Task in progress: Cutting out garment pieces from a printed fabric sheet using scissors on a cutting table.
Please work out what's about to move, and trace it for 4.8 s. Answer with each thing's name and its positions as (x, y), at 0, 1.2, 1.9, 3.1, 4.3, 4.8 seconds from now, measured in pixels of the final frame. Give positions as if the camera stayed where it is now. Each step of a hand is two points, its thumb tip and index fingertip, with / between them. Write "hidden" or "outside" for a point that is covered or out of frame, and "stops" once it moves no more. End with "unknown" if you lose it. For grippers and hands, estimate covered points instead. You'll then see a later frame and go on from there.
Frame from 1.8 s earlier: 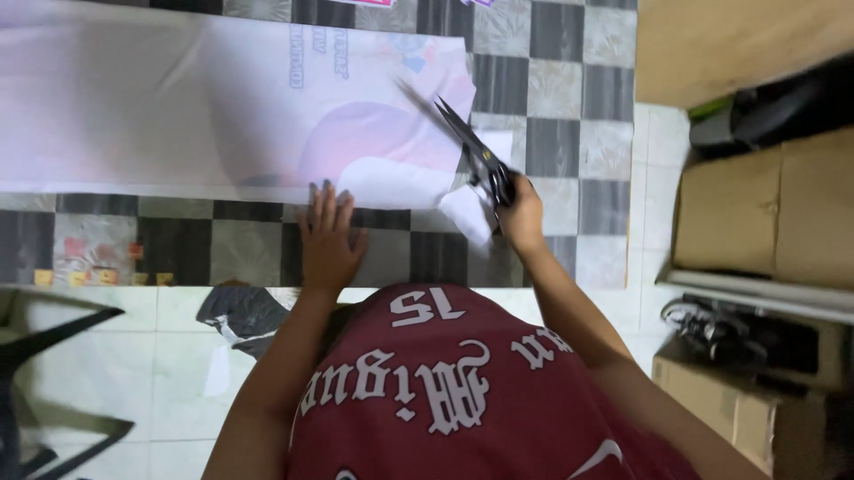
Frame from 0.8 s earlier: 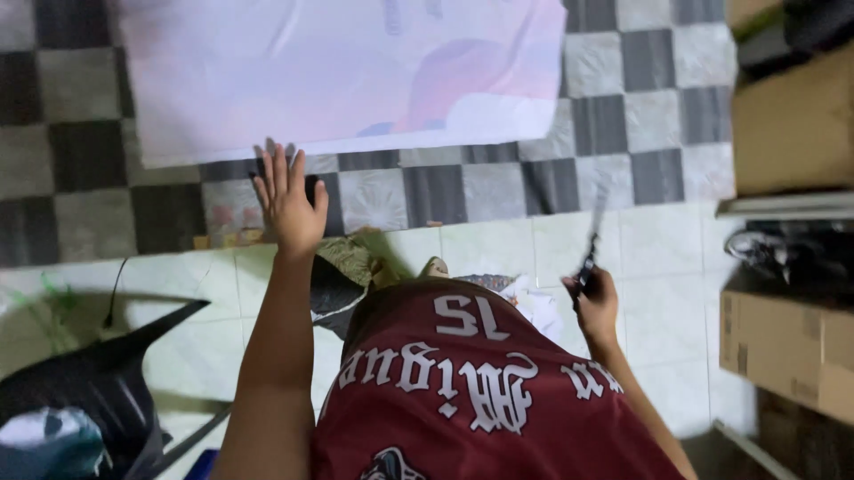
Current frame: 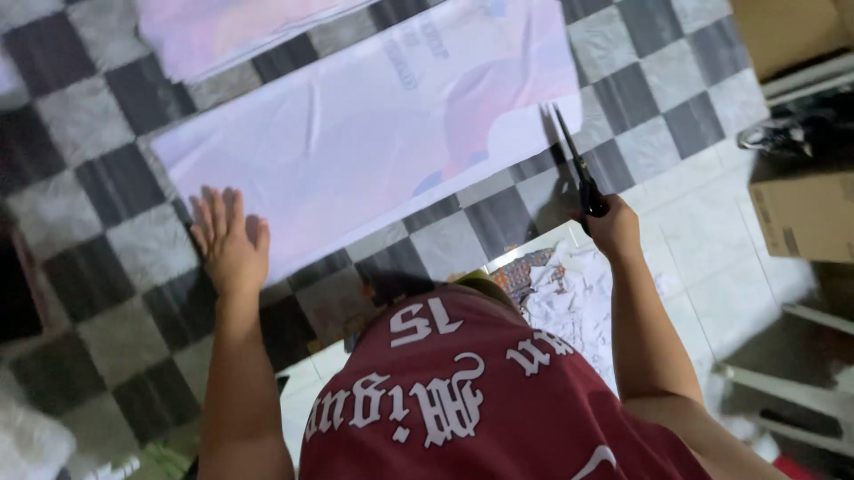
black scissors: (582, 173) (512, 215) (511, 213) (490, 204) (465, 188) (465, 173)
folded pastel printed fabric panel: (367, 127) (365, 144) (362, 144) (359, 144) (366, 144) (370, 144)
left hand: (265, 225)/(237, 194) (255, 219)/(227, 191) (252, 218)/(224, 190) (247, 218)/(220, 189) stops
right hand: (572, 215)/(595, 205) (525, 245)/(525, 252) (519, 243)/(523, 249) (486, 228)/(488, 239) (454, 200)/(453, 221) (456, 181)/(448, 202)

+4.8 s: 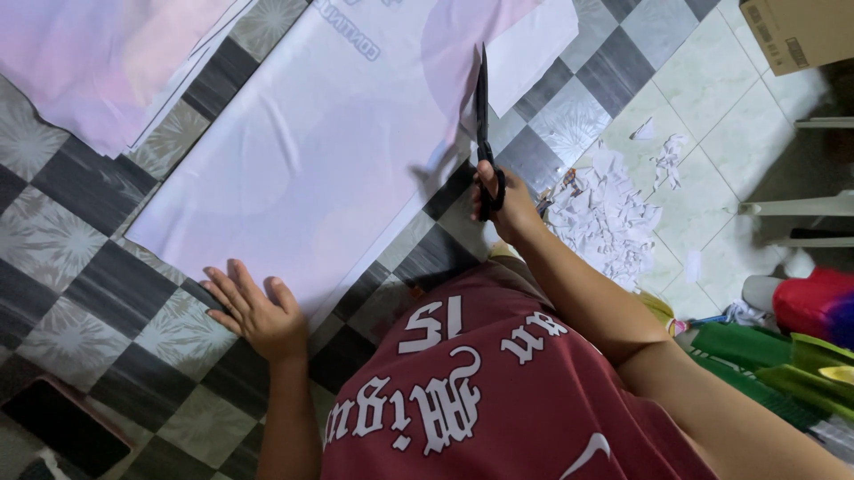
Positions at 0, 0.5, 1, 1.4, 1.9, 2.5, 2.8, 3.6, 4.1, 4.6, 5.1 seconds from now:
black scissors: (484, 144) (472, 142) (466, 140) (476, 147) (634, 139) (710, 19) outside outside outside outside outside
folded pastel printed fabric panel: (354, 136) (351, 138) (349, 136) (351, 137) outside stops
curved white fabric offcut: (531, 56) (531, 56) (531, 56) (531, 56) (531, 56) (531, 56) (531, 56) (531, 56) (531, 56) (531, 56) (582, 2)
left hand: (274, 282)/(235, 264) (275, 280)/(236, 262) (277, 279)/(237, 259) (277, 281)/(236, 260) (334, 254)/(285, 240) (606, 69)/(591, 34) (623, 26)/outside outside outside outside outside
right hand: (480, 159)/(474, 180) (460, 158)/(457, 177) (454, 156)/(451, 178) (475, 158)/(460, 182) (654, 169)/(660, 177) (739, 39)/(730, 45) outside/(753, 10) outside outside outside outside

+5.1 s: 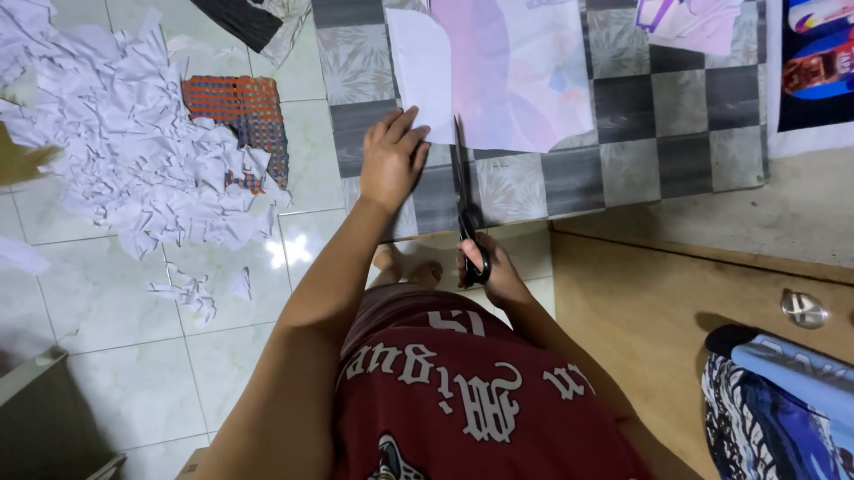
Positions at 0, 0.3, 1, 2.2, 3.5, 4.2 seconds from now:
black scissors: (464, 213) (458, 203) (457, 185) (457, 150) (486, 98) (549, 86)
curved white fabric offcut: (420, 73) (422, 74) (424, 75) (423, 79) (421, 79) (311, 147)
left hand: (426, 145)/(426, 131) (426, 143)/(426, 130) (425, 143)/(424, 129) (425, 136)/(424, 126) (428, 134)/(426, 131) (284, 197)/(288, 167)
right hand: (463, 238)/(457, 247) (453, 229)/(447, 240) (453, 207)/(446, 222) (447, 172)/(447, 203) (488, 113)/(490, 139) (539, 127)/(555, 112)

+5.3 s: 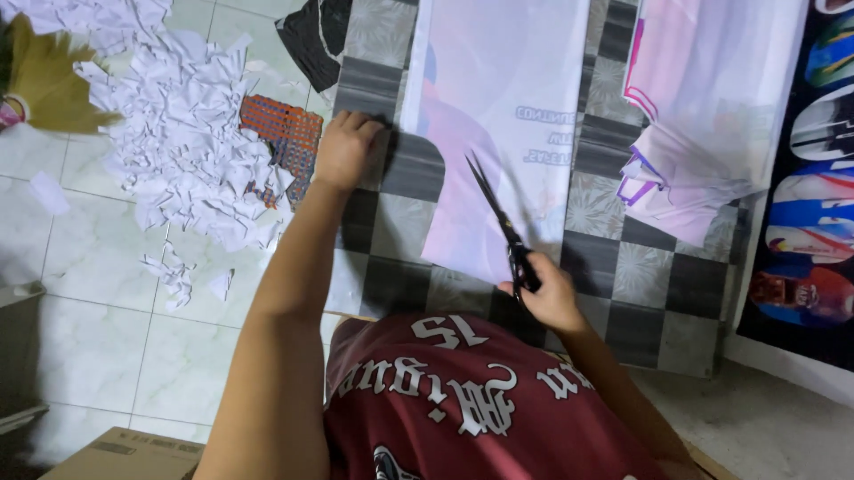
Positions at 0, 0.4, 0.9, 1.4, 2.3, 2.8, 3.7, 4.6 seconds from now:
black scissors: (507, 232) (428, 223) (401, 191) (399, 183) (397, 178) (395, 175) (397, 170) (402, 137)
long white fabric strip: (415, 67) (406, 63) (399, 33) (399, 36) (398, 48) stops
left hand: (379, 136)/(380, 129) (399, 129)/(396, 121) (393, 120)/(389, 114) stops
right hand: (501, 287)/(521, 263) (425, 241)/(425, 263) (392, 209)/(389, 229) (388, 201)/(385, 218) (387, 192)/(383, 209) (382, 197)/(380, 222) (389, 189)/(386, 213) (390, 156)/(392, 180)

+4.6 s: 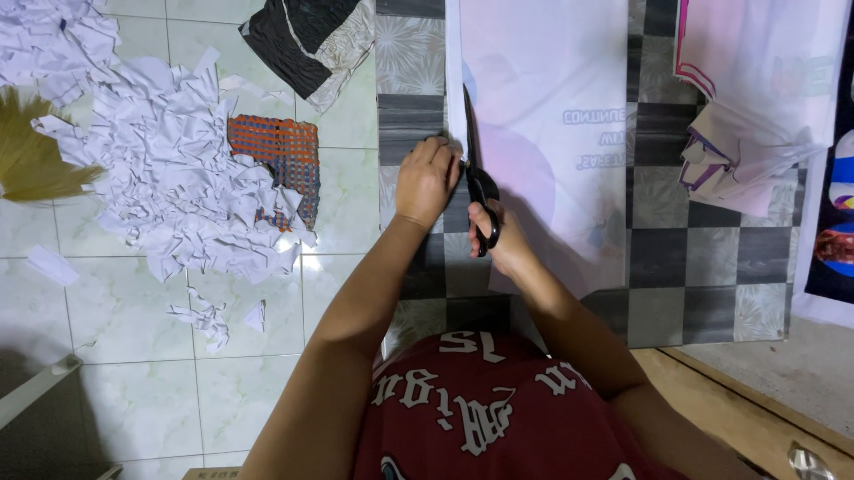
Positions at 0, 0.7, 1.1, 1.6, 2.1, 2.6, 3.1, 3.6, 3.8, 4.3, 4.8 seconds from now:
black scissors: (475, 176) (473, 139) (473, 125) (470, 101) (469, 61) (466, 43) (464, 29) outside outside outside outside
long white fabric strip: (454, 83) (454, 71) (453, 69) (452, 61) (452, 52) (449, 48) (447, 46) (447, 32) (444, 31) (444, 20) (444, 8)
right hand: (469, 200)/(470, 221) (464, 156)/(464, 182) (473, 137)/(466, 163) (465, 115)/(463, 141) (464, 67)/(460, 104) (461, 50)/(459, 86) (455, 30)/(460, 64) outside/(458, 26) outside/(459, 24) outside outside

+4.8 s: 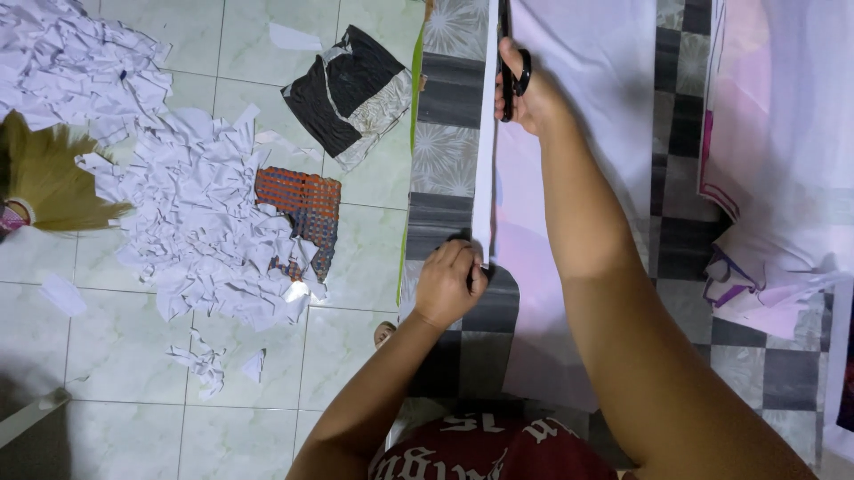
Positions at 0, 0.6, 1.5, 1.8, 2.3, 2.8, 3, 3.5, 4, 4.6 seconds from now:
black scissors: (508, 51) (509, 39) (712, 344) (705, 342) (699, 349) stops
folded pastel printed fabric panel: (603, 155) (603, 155) (603, 155) (603, 155) (603, 155) (603, 155) (603, 155) (603, 155) (589, 143) (559, 145)
left hand: (472, 267)/(474, 265) (473, 266)/(475, 263) (305, 437)/(262, 442) (342, 398)/(316, 372) (171, 432)/(153, 399) (117, 323)/(103, 280) (145, 201)/(139, 151) outside outside outside
right hand: (502, 39)/(498, 80) (498, 23)/(500, 53) (694, 388)/(718, 381) (687, 384)/(709, 378) (585, 373)/(606, 363) (472, 331)/(487, 316) (481, 321)/(506, 299) (501, 289)/(528, 270) (600, 211)/(621, 245) (841, 190)/outside

